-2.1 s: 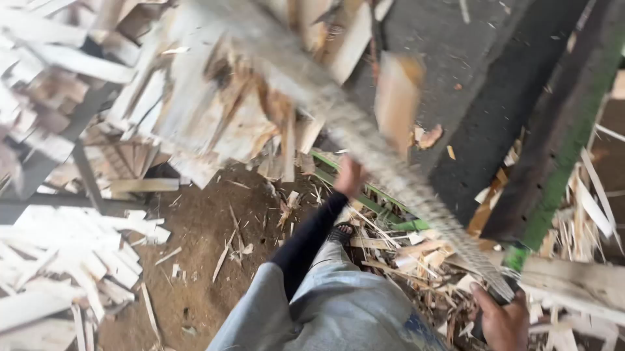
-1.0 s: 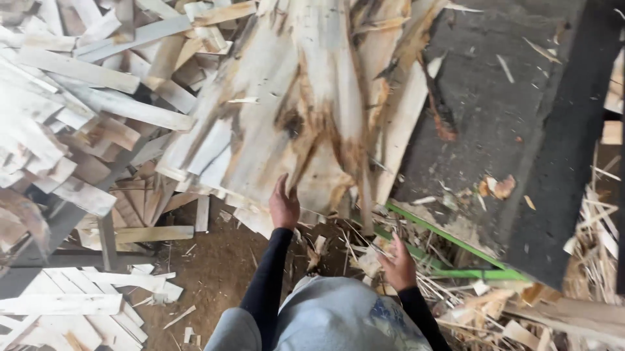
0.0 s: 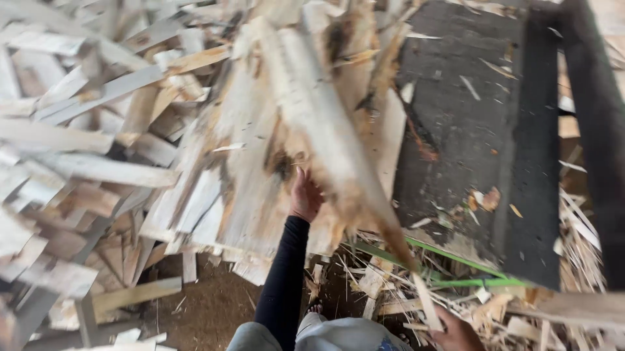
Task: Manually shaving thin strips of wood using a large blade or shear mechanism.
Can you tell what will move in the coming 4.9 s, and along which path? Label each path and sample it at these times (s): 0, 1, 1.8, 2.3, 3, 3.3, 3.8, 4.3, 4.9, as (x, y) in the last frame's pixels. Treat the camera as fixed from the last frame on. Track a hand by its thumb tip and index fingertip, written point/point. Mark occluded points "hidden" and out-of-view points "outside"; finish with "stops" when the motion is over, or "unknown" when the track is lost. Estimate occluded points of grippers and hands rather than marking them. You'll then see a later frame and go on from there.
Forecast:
green shear blade with handle: (601, 146) (601, 146) (612, 190) (623, 189) (609, 187) (618, 197) (565, 207) (599, 189) (598, 183)
veneer strip with ragged brown end: (322, 132) (513, 153) (526, 157) (530, 170) (532, 168) (530, 173) (524, 182) (526, 160) (489, 155)
left hand: (300, 168)/(322, 164) (436, 234)/(436, 230) (467, 254)/(461, 233) (474, 256)/(468, 238) (476, 255)/(457, 233) (476, 254)/(467, 236) (468, 251)/(462, 234) (491, 235)/(470, 210) (496, 201)/(484, 192)
right hand: (428, 328)/(426, 298) (443, 318)/(439, 297) outside/(612, 312) outside (620, 323)/(616, 305) outside (537, 325)/(541, 315) (603, 332)/(599, 319) (588, 323)/(588, 314)

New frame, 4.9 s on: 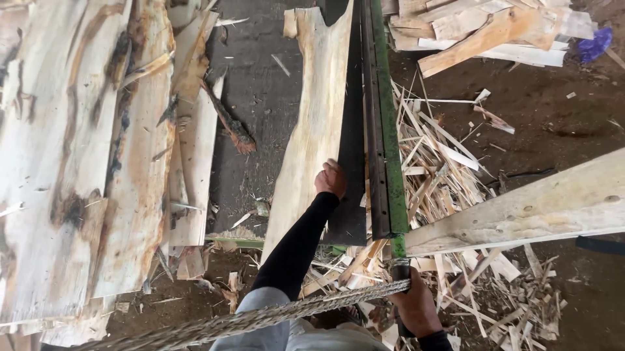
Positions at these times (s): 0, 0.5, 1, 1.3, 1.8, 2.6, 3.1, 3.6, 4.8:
green shear blade with handle: (383, 137) (381, 139) (385, 141) (388, 141) (390, 146) (389, 153) (390, 155) (391, 162) (388, 153)
veneer strip with ragged brown end: (314, 127) (315, 105) (328, 137) (333, 142) (338, 140) (339, 131) (207, 139) (209, 195) (246, 160)
left hand: (340, 170)/(329, 163) (293, 149)/(296, 144) (316, 193)/(309, 166) (312, 213)/(303, 185) (321, 198)/(311, 173) (334, 169)/(329, 168) (298, 178)/(291, 174) (295, 203)/(301, 200) (265, 219)/(266, 216)
right hand: (388, 290)/(396, 276) (386, 289)/(393, 278) (388, 295)/(399, 281) (401, 298)/(404, 280) (395, 296)/(402, 285) (401, 308)/(406, 290) (403, 305)/(407, 289) (394, 305)/(401, 292) (396, 306)/(400, 291)

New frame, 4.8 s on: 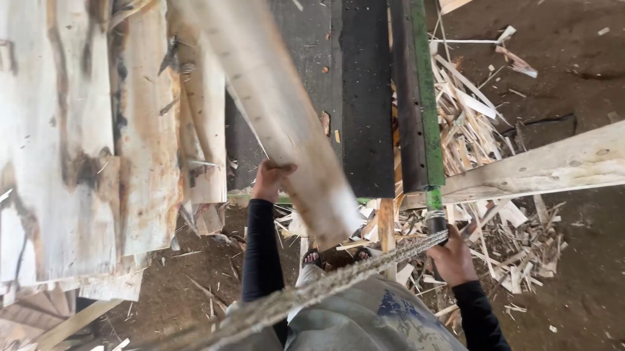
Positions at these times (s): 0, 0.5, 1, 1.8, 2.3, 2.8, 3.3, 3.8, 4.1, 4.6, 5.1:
green shear blade with handle: (417, 98) (403, 111) (395, 113) (399, 100) (400, 114) (360, 218) hidden hidden hidden hidden (306, 349)
veneer strip with ragged brown end: (269, 102) (299, 146) (279, 160) (258, 105) (263, 118) (272, 166) (261, 220) (118, 280) outside hidden hidden
left hand: (290, 166)/(290, 164) (286, 213)/(297, 222) (248, 206)/(255, 206) (207, 124)/(205, 119) (246, 133)/(247, 131) (236, 168)/(240, 163) (233, 235)/(240, 233) (174, 327)/(173, 326) outside (228, 346)/(230, 348) (224, 294)/(232, 286)
right hand: (430, 246)/(433, 233) (434, 250)/(434, 234) (438, 252)/(442, 234) (448, 242)/(454, 235) (410, 248)/(422, 239) (455, 240)/(438, 233) (385, 260)/(384, 253) (267, 266)/(267, 258) outside (268, 304)/(266, 292) (297, 303)/(299, 291)

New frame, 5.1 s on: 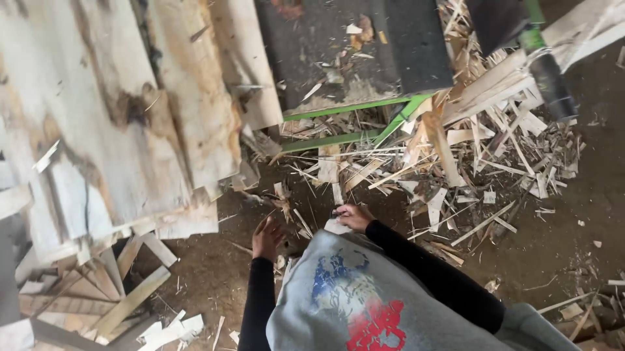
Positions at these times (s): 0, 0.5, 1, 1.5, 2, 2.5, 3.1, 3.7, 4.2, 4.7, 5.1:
long veneer strip with dark knot: hidden hidden hidden hidden hidden hidden (169, 70) (181, 25) (242, 47) (306, 20) (321, 17)
wide pale veneer sheet: (98, 88) (98, 88) (98, 88) (71, 54) (62, 69) (14, 66) (9, 97) outside (13, 123) (4, 131) (19, 108)
curved tapered veneer piece: hidden hidden hidden hidden hidden hidden (57, 87) (18, 76) (117, 81) (123, 44) (124, 43)
left hand: (269, 218)/(272, 214) (295, 200)/(294, 197) (172, 199)/(153, 198) (161, 176)/(131, 176) (128, 178)/(128, 181) (92, 184)/(108, 178) outside/(14, 196) outside (82, 230)/(91, 209) (177, 167)/(150, 163) (193, 154)/(164, 151)
right hand: (337, 221)/(335, 213) (383, 199)/(383, 197) (281, 170)/(278, 163) (217, 156)/(223, 140) (197, 150)/(198, 138) (110, 159)/(106, 143) (215, 146)/(222, 141) (202, 101)/(209, 96) (278, 123)/(285, 124) (356, 107)/(363, 108) (388, 116)/(392, 117)

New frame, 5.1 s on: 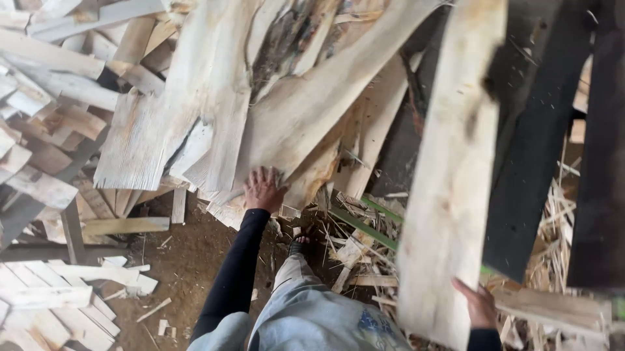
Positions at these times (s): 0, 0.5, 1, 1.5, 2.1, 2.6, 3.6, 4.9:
long veneer strip with dark knot: (454, 166) (472, 154) (456, 163) (475, 141) (449, 157) (429, 144) (472, 215) (484, 191)
curved tapered veneer piece: (322, 98) (399, 130) stops
dark bark scrap: (288, 44) (288, 44) (321, 6) (410, 173) outside hidden hidden hidden
left hand: (288, 185)/(271, 166) (292, 92)/(274, 69) (304, 60)/(303, 63) (380, 243)/(376, 245) (345, 222)/(324, 214) (359, 202)/(357, 199) (379, 310)/(391, 307) (434, 271)/(425, 256)
right hand: (455, 283)/(456, 284) (420, 236)/(424, 232) (395, 267)/(401, 259) (384, 236)/(381, 235) (600, 273)/(567, 249) (400, 286)/(392, 280) (444, 334)/(437, 318) outside/(561, 340)

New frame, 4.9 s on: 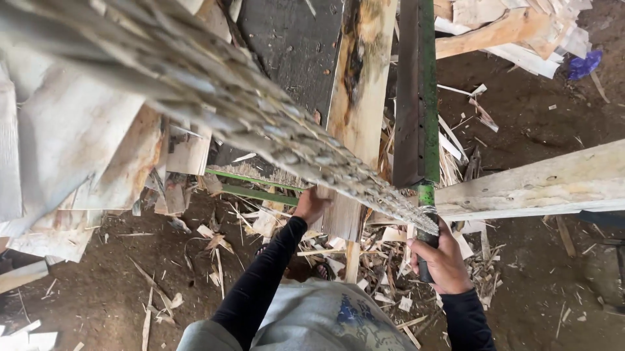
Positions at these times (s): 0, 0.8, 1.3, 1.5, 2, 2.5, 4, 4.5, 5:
green shear blade with handle: (417, 102) (403, 120) (414, 111) (424, 113) (424, 133) (423, 119) (432, 103) (429, 104) (427, 107)
long veneer strip with dark knot: (359, 107) (361, 120) (352, 114) (347, 113) (346, 120) (345, 109) (365, 141) (375, 150) (371, 142)
left hand: (332, 202)/(324, 191) (337, 191)/(332, 184) (315, 201)/(312, 192) (304, 199)/(293, 181) (371, 195)/(352, 162) (372, 182)/(354, 155) (337, 203)/(332, 178) (351, 204)/(344, 183) (354, 187)/(349, 168)
right hand: (408, 241)/(415, 220) (391, 248)/(399, 230) (402, 249)/(409, 239) (415, 244)/(421, 240) (416, 238)/(421, 232) (414, 244)/(419, 240) (421, 249)/(428, 240) (416, 248)/(422, 242) (417, 247)/(420, 241)

